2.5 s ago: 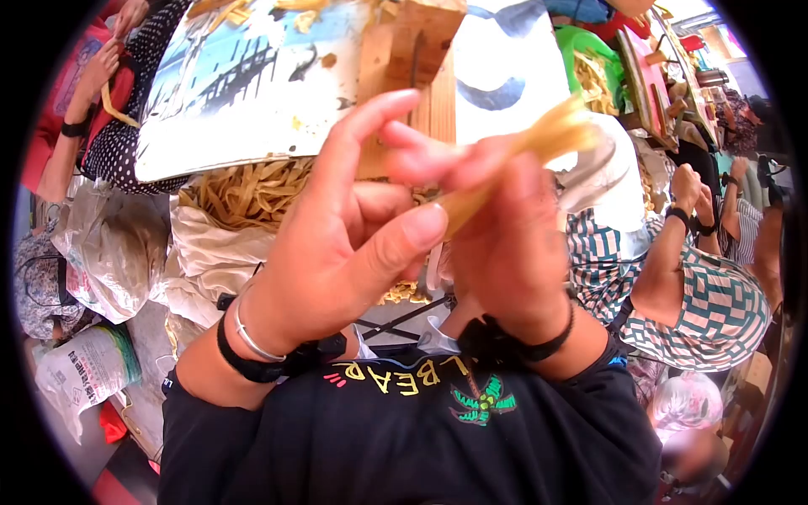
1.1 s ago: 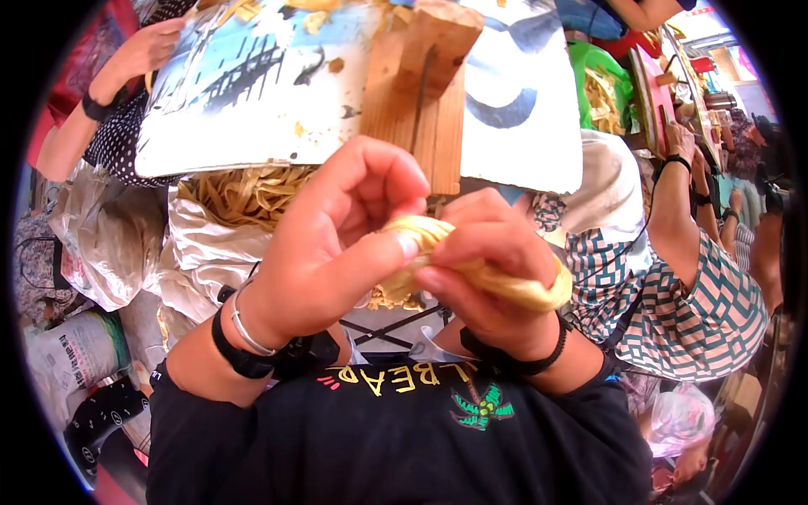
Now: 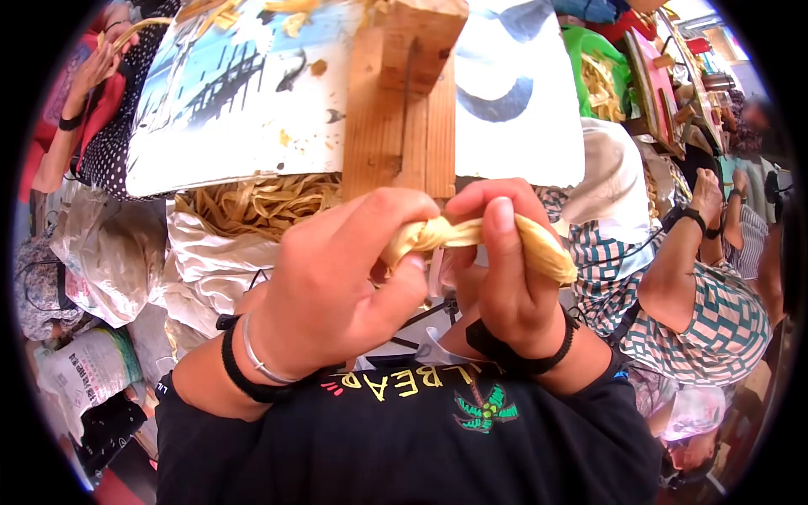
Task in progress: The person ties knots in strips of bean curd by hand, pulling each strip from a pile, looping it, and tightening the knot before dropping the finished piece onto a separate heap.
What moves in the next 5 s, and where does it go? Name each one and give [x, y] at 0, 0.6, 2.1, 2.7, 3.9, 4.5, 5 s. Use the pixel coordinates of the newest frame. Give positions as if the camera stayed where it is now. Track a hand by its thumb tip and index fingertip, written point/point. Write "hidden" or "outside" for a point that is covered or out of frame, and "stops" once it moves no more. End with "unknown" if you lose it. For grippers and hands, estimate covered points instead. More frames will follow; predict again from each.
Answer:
yellow bean curd strip: [465, 234] [445, 245] hidden hidden hidden hidden hidden
yellow bean curd strip: hidden hidden [399, 212] [392, 393] [461, 273] [504, 219] [477, 229]
left hand: [404, 253]/[427, 203] [381, 271]/[368, 259] [359, 190]/[365, 135] [452, 361]/[447, 315] [392, 248]/[388, 186] [416, 273]/[405, 278] [418, 257]/[441, 215]
right hand: [494, 203]/[457, 208] [553, 165]/[539, 235] [389, 244]/[401, 192] [370, 391]/[356, 363] [411, 259]/[429, 230] [572, 155]/[502, 181] [531, 166]/[477, 201]

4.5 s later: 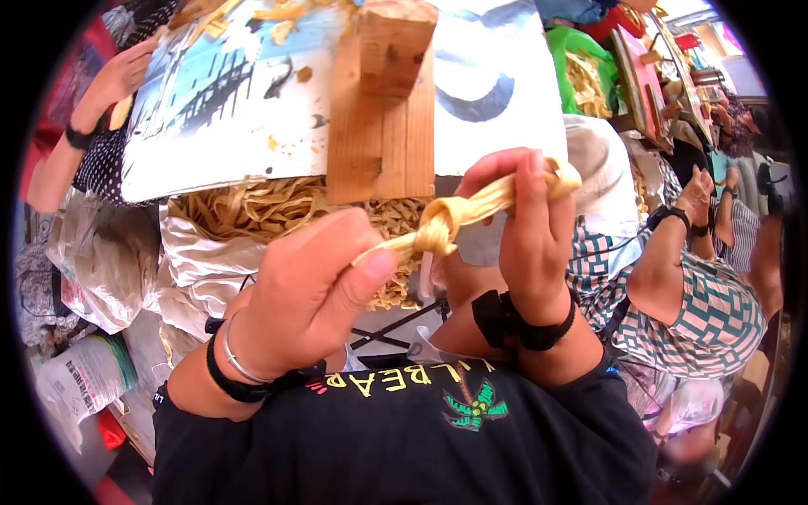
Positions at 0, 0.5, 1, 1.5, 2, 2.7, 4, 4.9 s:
yellow bean curd strip: [473, 208] [448, 219] [409, 247] [409, 230] [381, 156] hidden hidden hidden
yellow bean curd strip: hidden hidden hidden hidden hidden [407, 252] [444, 262] [428, 232]
left hand: [389, 262]/[381, 268] [393, 248]/[412, 206] [354, 267]/[347, 257] [390, 273]/[377, 188] [359, 160]/[346, 154] [328, 206]/[334, 167] [372, 275]/[354, 222] [377, 251]/[386, 228]
right hand: [540, 144]/[474, 174] [501, 158]/[449, 193] [523, 150]/[509, 221] [381, 239]/[404, 187] [400, 150]/[418, 136] [622, 151]/[564, 137] [395, 238]/[417, 204] [463, 170]/[431, 210]

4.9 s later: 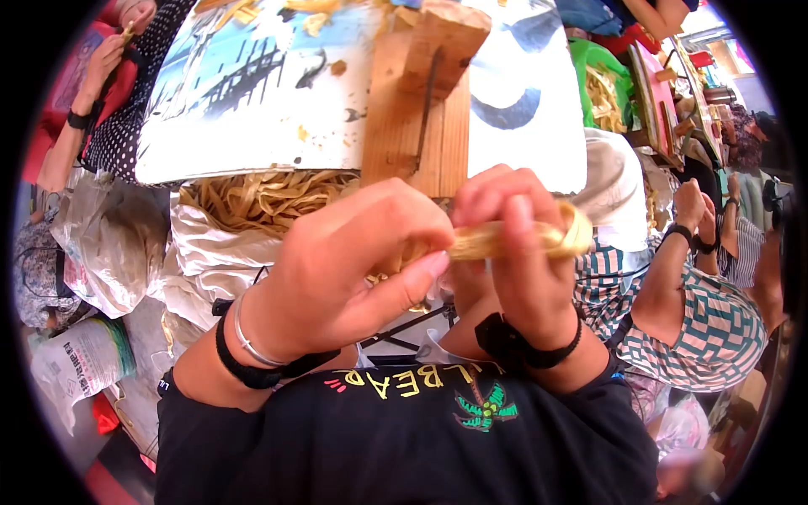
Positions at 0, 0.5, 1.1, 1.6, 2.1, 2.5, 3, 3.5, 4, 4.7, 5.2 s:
yellow bean curd strip: [480, 241] [406, 257] [447, 167] hidden hidden hidden hidden hidden hidden hidden hidden
yellow bean curd strip: hidden hidden hidden [464, 227] [432, 224] [477, 267] [504, 252] [499, 276] [478, 226] [449, 275] [448, 300]
left hand: [425, 256]/[440, 235] [405, 292]/[379, 178] [406, 175]/[394, 162] [421, 221]/[431, 166] [430, 254]/[429, 205] [428, 292]/[419, 250] [406, 259]/[409, 212] [430, 276]/[431, 236] [396, 258]/[381, 254] [431, 287]/[428, 265] [436, 343]/[420, 204]
right hand: [518, 186]/[481, 220] [518, 169]/[491, 235] [488, 155]/[506, 147] [450, 269]/[457, 214] [445, 280]/[428, 245] [418, 292]/[397, 301] [464, 255]/[446, 240] [429, 244]/[471, 206] [508, 200]/[490, 208] [546, 185]/[530, 263] [472, 263]/[435, 322]

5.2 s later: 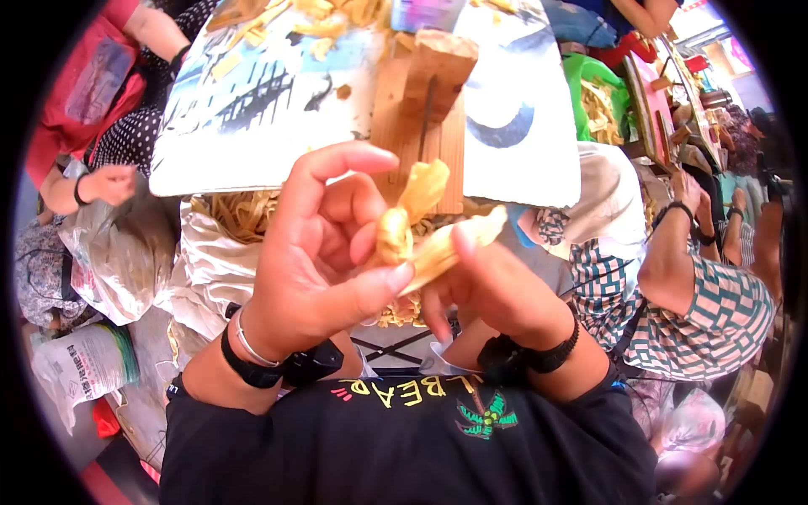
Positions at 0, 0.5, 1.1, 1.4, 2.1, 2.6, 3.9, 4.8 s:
yellow bean curd strip: [423, 252] [433, 177] hidden hidden hidden hidden hidden hidden
yellow bean curd strip: hidden hidden [434, 167] [418, 182] [452, 198] [446, 208] [410, 192] [399, 210]
left hand: [409, 285]/[388, 158] [396, 194]/[384, 169] [395, 172]/[397, 116] [367, 156]/[371, 129] [386, 190]/[373, 181] [380, 228]/[394, 178] [356, 170]/[365, 146] [383, 232]/[390, 186]
right hand: [447, 225]/[417, 288] [480, 163]/[490, 153] [397, 192]/[401, 152] [572, 104]/[524, 98] [401, 192]/[382, 207] [415, 234]/[421, 200] [422, 202]/[442, 211] [433, 191]/[428, 237]

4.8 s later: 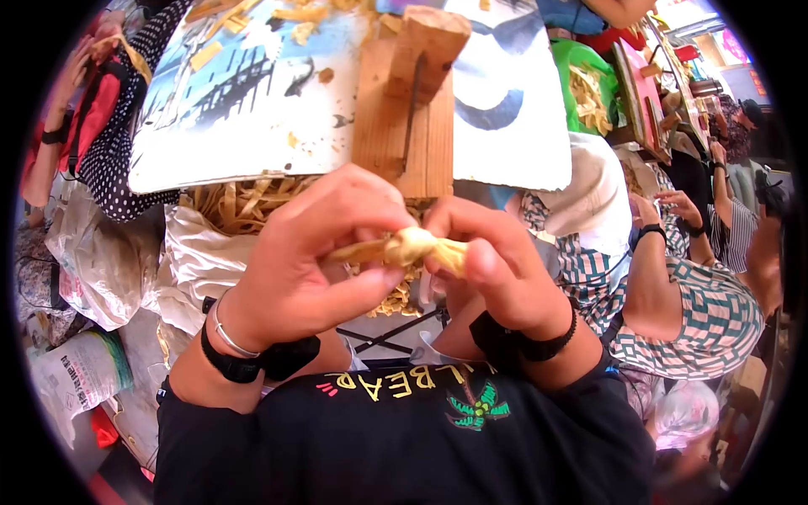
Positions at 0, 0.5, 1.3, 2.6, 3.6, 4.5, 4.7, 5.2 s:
yellow bean curd strip: [410, 247] [407, 251] [403, 146] hidden hidden hidden hidden hidden
yellow bean curd strip: hidden hidden hidden [457, 190] hidden [468, 256] [458, 264] [442, 270]
left hand: [391, 268]/[400, 221] [363, 212]/[360, 216] [340, 123]/[342, 131] [408, 196]/[386, 152] [427, 325]/[444, 297] [399, 263]/[404, 209] [396, 265]/[385, 202] [404, 273]/[394, 261]
right hand: [451, 235]/[438, 273] [456, 255]/[458, 293] [451, 159]/[461, 154] [421, 232]/[393, 207] [385, 355]/[372, 332] [429, 274]/[422, 239] [417, 245]/[430, 219] [428, 252]/[416, 206]

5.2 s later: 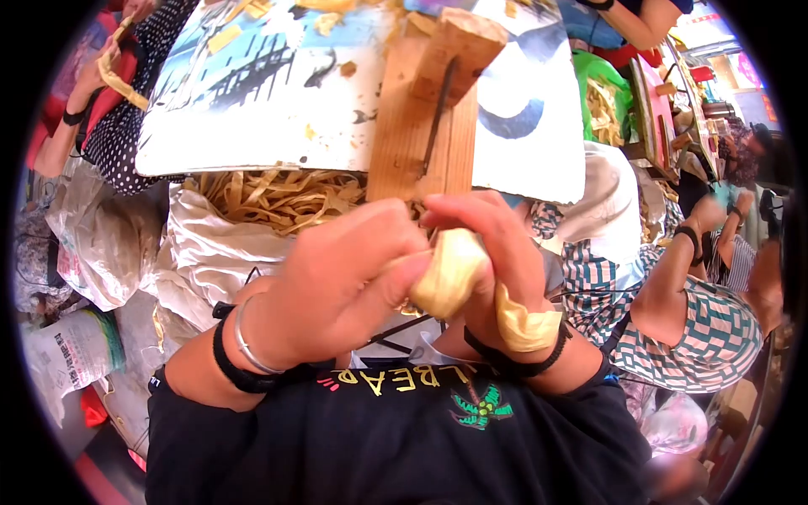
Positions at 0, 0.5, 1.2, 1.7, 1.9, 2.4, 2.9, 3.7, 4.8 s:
yellow bean curd strip: [465, 271] [459, 260] [465, 222] [392, 303] [486, 302] [506, 306] [511, 340] [475, 331] [424, 270]
left hand: [427, 272]/[415, 260] [414, 276]/[428, 242] [363, 221]/[347, 206] [418, 323]/[434, 267] [458, 329]/[469, 217] [433, 274]/[406, 275] [411, 331]/[433, 287] [424, 287]/[415, 293] [350, 260]/[351, 222]
right hand: [452, 252]/[442, 205] [492, 218]/[467, 251] [579, 170]/[553, 237] [411, 334]/[407, 275] [389, 356]/[383, 336] [429, 289]/[407, 275] [453, 364]/[450, 347] [424, 285]/[441, 248] [457, 278]/[463, 308]

